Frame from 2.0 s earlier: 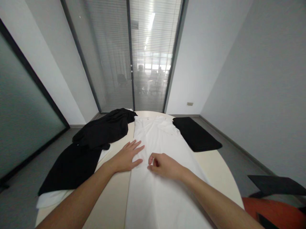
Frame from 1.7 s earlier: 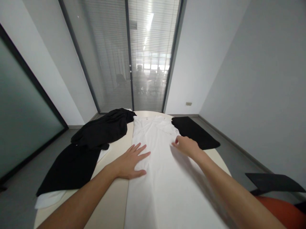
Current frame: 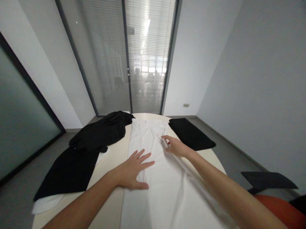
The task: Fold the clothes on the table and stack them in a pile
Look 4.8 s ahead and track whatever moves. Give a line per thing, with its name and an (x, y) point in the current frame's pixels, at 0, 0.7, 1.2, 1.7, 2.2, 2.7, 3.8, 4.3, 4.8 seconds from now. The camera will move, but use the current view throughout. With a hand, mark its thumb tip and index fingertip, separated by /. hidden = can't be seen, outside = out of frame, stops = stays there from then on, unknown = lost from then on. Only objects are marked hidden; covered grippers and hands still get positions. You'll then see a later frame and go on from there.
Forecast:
white T-shirt: (157, 162) (157, 161) (155, 157) stops
right hand: (167, 150)/(162, 137) (173, 139)/(175, 138) (170, 127)/(170, 127) (165, 124)/(169, 123) (157, 122)/(155, 119) (164, 122)/(160, 121) (165, 124)/(164, 118) (155, 125)/(155, 118) (156, 133)/(157, 129)

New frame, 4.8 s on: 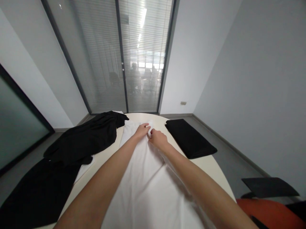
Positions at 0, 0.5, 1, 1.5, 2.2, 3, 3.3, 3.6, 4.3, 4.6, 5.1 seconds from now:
white T-shirt: (146, 169) (146, 169) (149, 176) (148, 182) (143, 176) (145, 161) (147, 162) (148, 166) (148, 165) (147, 166) (146, 166)
right hand: (151, 139)/(151, 134) (150, 152)/(151, 152) (158, 176)/(162, 171) (168, 199)/(168, 187) (147, 158)/(145, 147) (149, 141)/(149, 134) (160, 143)/(157, 142) (166, 156)/(166, 156) (164, 161)/(164, 159) stops

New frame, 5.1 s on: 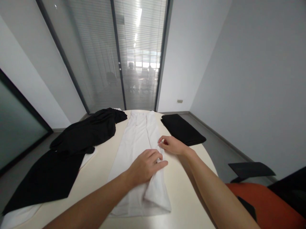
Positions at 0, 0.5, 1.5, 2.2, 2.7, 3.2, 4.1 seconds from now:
left hand: (161, 167)/(166, 166) (160, 185)/(162, 184) (150, 197)/(163, 199) (144, 205)/(154, 205) (139, 213)/(144, 211) (141, 225)/(146, 216) (140, 219)/(143, 214)
right hand: (160, 145)/(159, 145) (161, 145)/(159, 144) (148, 142)/(147, 144) (150, 139)/(147, 139) (148, 141)/(146, 141) (150, 134)/(150, 134) (148, 132)/(144, 127)

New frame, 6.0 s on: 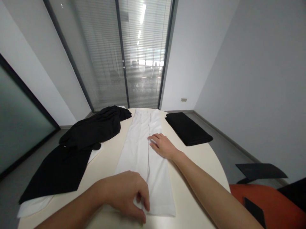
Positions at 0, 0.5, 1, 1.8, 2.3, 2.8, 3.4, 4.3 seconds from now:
left hand: (145, 219)/(148, 211) (143, 204)/(156, 182) (138, 166)/(136, 164) (134, 164)/(136, 167) (134, 172)/(139, 175) (132, 180)/(139, 182) stops
right hand: (151, 144)/(148, 138) (150, 149)/(148, 138) (146, 151)/(144, 142) (152, 159)/(145, 162) (151, 162)/(144, 163) (151, 167)/(144, 165) (146, 154)/(143, 154) (141, 122)/(140, 121)

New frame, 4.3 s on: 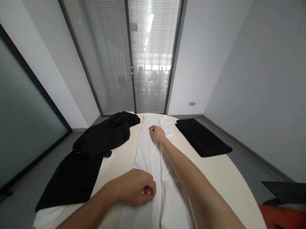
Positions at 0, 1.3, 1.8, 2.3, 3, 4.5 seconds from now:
white T-shirt: (155, 163) (157, 171) (159, 171) (159, 168) (160, 168) (163, 171)
left hand: (149, 198)/(152, 200) (162, 206)/(167, 194) (170, 211)/(175, 182) (174, 212)/(177, 181) (165, 202)/(174, 192) (162, 211)/(176, 188)
right hand: (151, 129)/(150, 129) (148, 134)/(150, 135) (151, 135)/(153, 133) (150, 126)/(150, 125) (152, 127)/(151, 124) (156, 144)/(160, 136)

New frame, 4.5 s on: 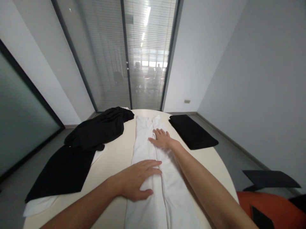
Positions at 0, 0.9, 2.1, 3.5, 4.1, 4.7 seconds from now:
white T-shirt: (153, 161) (152, 156) (153, 154) (154, 155) (153, 156) (153, 152)
left hand: (150, 195)/(163, 175) (159, 203)/(165, 197) (159, 228)/(155, 220) (135, 173)/(136, 174) (139, 185)/(138, 183) (146, 169)/(145, 163)
right hand: (148, 138)/(153, 130) (157, 136)/(156, 134) (156, 149)/(151, 144) (162, 190)/(161, 185) outside/(151, 225) (155, 165)/(156, 165)

